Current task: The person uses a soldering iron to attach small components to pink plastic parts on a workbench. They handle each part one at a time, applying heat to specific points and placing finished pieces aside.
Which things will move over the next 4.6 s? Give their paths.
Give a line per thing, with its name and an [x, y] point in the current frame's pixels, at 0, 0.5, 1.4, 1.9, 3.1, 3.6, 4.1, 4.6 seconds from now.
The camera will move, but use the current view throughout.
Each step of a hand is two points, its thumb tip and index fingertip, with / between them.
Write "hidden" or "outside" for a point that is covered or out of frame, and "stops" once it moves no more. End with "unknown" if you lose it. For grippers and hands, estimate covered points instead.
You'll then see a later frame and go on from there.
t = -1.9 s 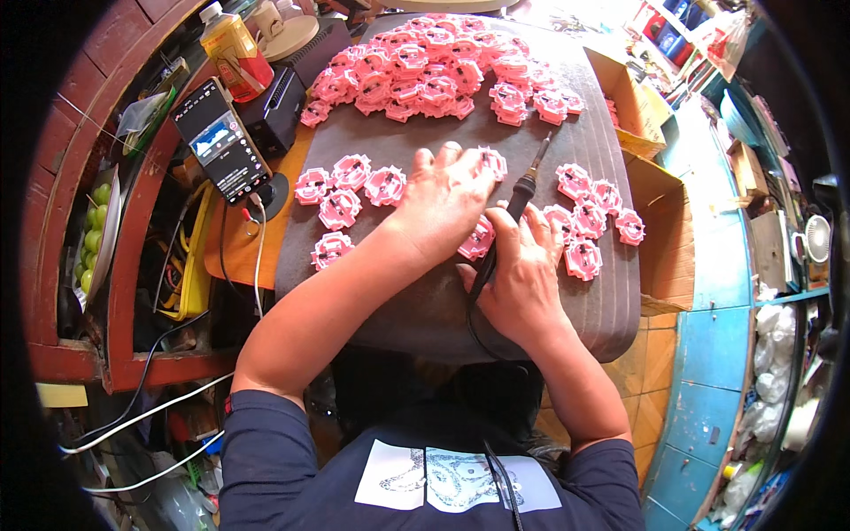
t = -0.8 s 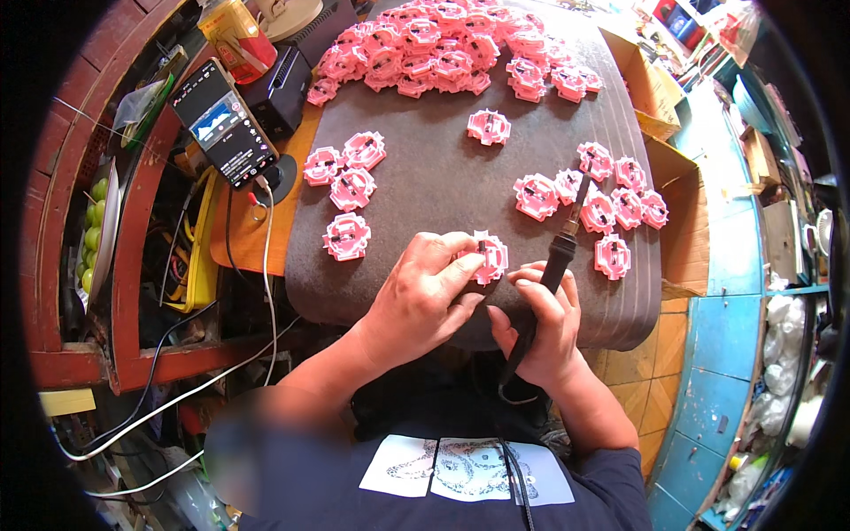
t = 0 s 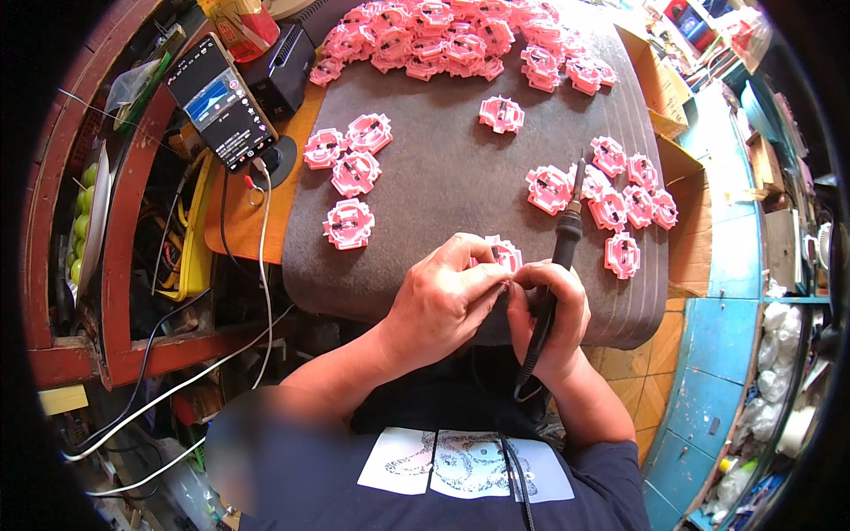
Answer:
black soldering iron: [566, 236] [581, 255] [549, 248] [574, 278] [551, 353] [553, 353] [561, 345] [567, 326]
right hand: [513, 285]/[532, 269] [514, 297]/[535, 288] [496, 303]/[507, 275] [529, 353]/[565, 298] [542, 370]/[556, 358] [545, 373]/[560, 359] [546, 371]/[567, 356] [539, 361]/[568, 343]

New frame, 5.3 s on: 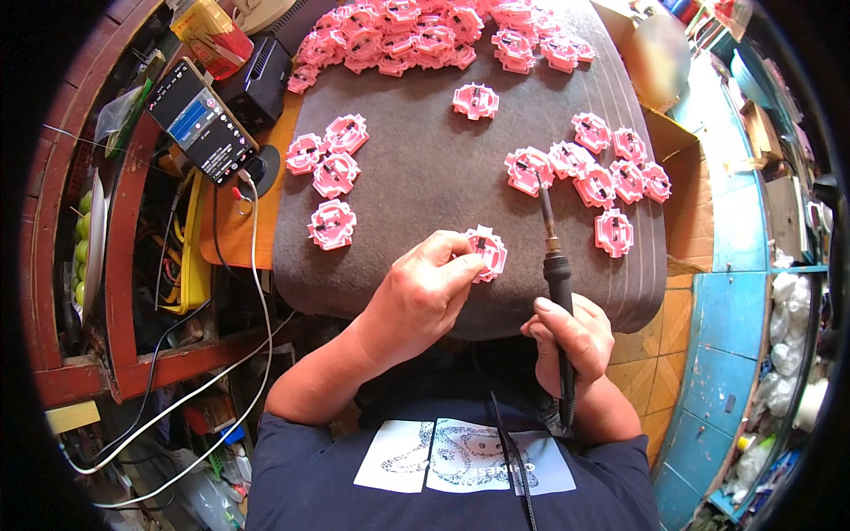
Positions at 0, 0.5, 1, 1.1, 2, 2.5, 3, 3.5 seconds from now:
black soldering iron: [558, 279] [539, 229] [504, 214] [521, 212] [517, 225] [521, 222] [525, 246] [525, 245]
pink plastic part: [483, 254] [482, 254] [474, 253] [489, 250] [551, 222] stops
pink plastic part: [332, 224] [332, 224] [332, 224] [331, 224] [463, 249] [465, 245] stops
left hand: [473, 276]/[483, 264] [470, 281]/[487, 262] [367, 252]/[356, 230] [354, 249]/[342, 225] [450, 282]/[457, 259] [466, 277]/[475, 258] stops
right hand: [525, 322]/[533, 303] [486, 290]/[506, 251] [480, 277]/[475, 235] [495, 267]/[491, 227] [486, 279]/[485, 253] [488, 275]/[494, 246] [488, 288]/[490, 278] [482, 296]/[490, 272]

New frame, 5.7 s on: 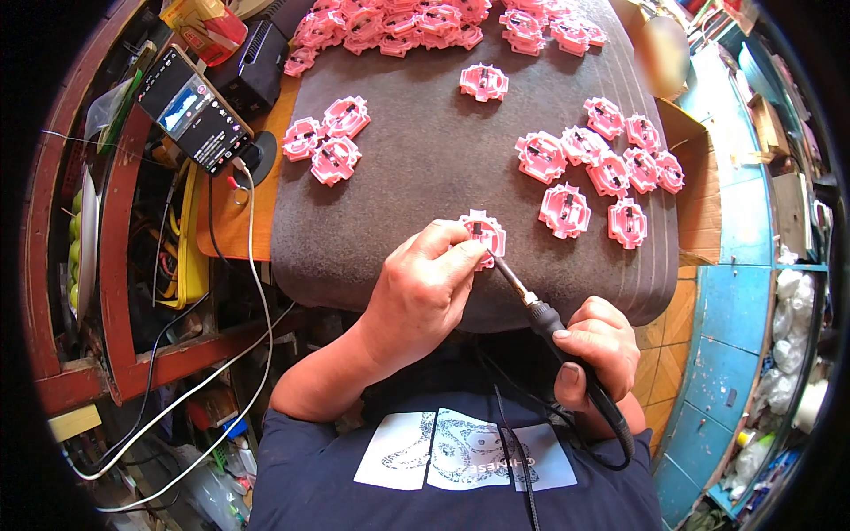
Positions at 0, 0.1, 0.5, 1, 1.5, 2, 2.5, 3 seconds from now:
black soldering iron: [550, 328] [548, 328] [549, 328] [571, 313] [569, 308] stops
right hand: [547, 360]/[555, 335] [547, 360]/[555, 334] [545, 359]/[555, 333] [562, 360]/[582, 320] [553, 357]/[574, 319] [545, 350]/[576, 312] [543, 348]/[573, 310] [543, 342]/[572, 308]

